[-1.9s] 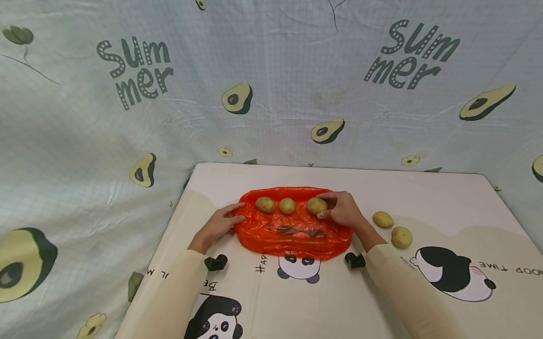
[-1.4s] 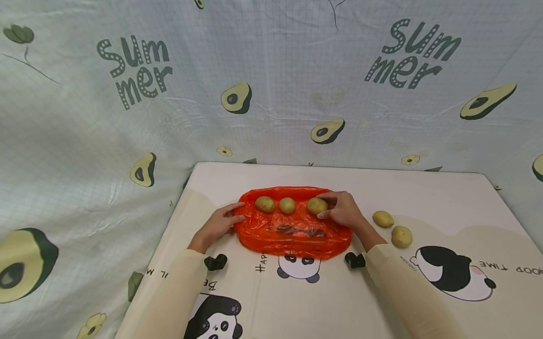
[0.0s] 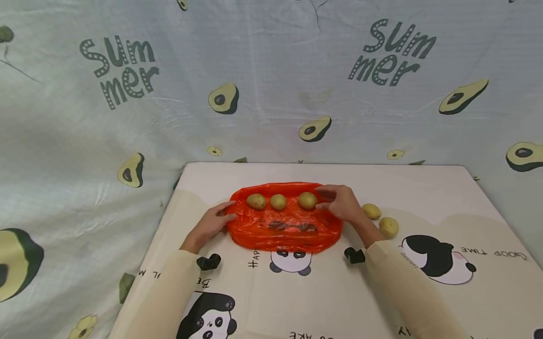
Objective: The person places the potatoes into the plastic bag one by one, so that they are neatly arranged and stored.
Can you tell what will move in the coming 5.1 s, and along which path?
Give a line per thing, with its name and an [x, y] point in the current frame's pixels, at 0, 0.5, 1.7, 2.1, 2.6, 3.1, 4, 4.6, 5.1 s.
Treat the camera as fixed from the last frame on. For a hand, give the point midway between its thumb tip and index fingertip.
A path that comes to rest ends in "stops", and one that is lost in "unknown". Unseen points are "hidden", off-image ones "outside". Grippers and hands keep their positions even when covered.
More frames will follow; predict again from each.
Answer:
small oval yellow potato: [371, 211] [371, 211] [371, 211] [371, 211] [371, 211] [370, 211] [361, 209] [352, 210] [344, 212]
right hand: [313, 198] [328, 195] [363, 201] [366, 206] [365, 208] [365, 210] [355, 208] [347, 209] [339, 211]

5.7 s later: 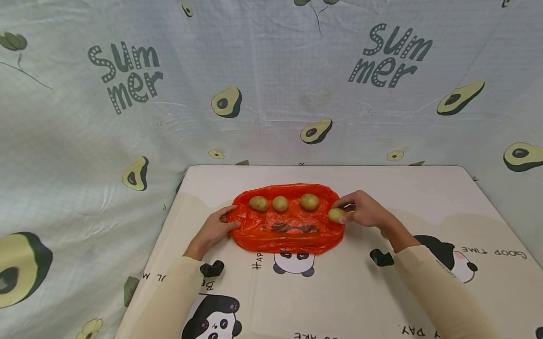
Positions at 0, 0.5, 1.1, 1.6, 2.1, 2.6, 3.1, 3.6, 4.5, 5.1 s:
small oval yellow potato: [337, 215] [329, 216] [322, 216] [317, 217] [310, 220] [301, 221] [293, 223] [287, 223] [277, 223] [273, 222]
right hand: [331, 215] [324, 216] [317, 216] [310, 217] [303, 219] [294, 222] [287, 224] [281, 223] [271, 223] [267, 223]

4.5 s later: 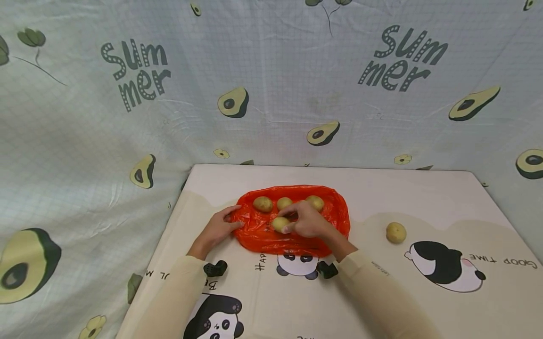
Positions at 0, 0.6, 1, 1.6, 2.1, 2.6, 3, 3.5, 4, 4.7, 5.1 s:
small oval yellow potato: [281, 224] [277, 223] [275, 223] stops
right hand: [275, 224] [271, 223] [268, 223] [265, 221] [264, 220] [263, 220] [263, 223] [263, 224] [263, 223] [269, 222] [277, 221]

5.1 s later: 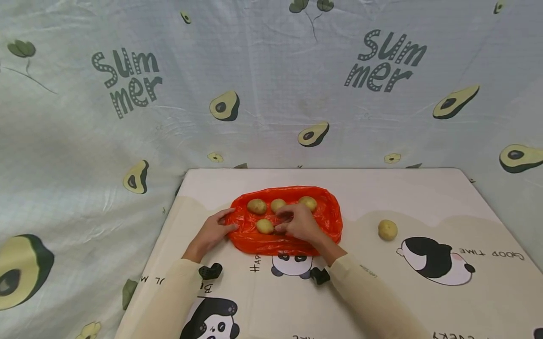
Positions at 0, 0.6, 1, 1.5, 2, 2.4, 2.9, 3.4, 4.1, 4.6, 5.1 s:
right hand: [271, 221] [282, 219] [287, 218] [296, 216] [307, 215] [316, 215] [325, 216] [338, 215] [354, 216] [366, 217] [378, 218]

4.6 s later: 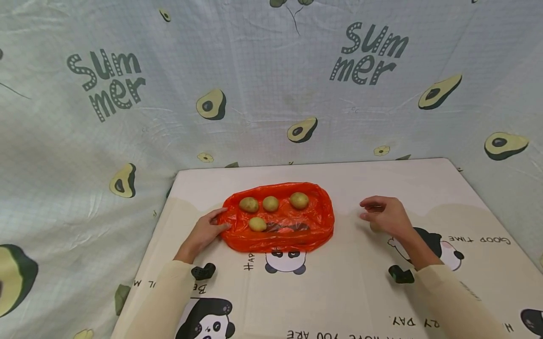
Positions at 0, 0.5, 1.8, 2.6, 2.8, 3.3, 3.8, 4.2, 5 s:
round yellow potato: [376, 227] [376, 227] [380, 222] [374, 222] [370, 222] [362, 220] [356, 220] [350, 220] [340, 219]
right hand: [356, 211] [369, 211] [372, 221] [366, 221] [362, 221] [355, 220] [348, 219] [343, 220] [332, 220]

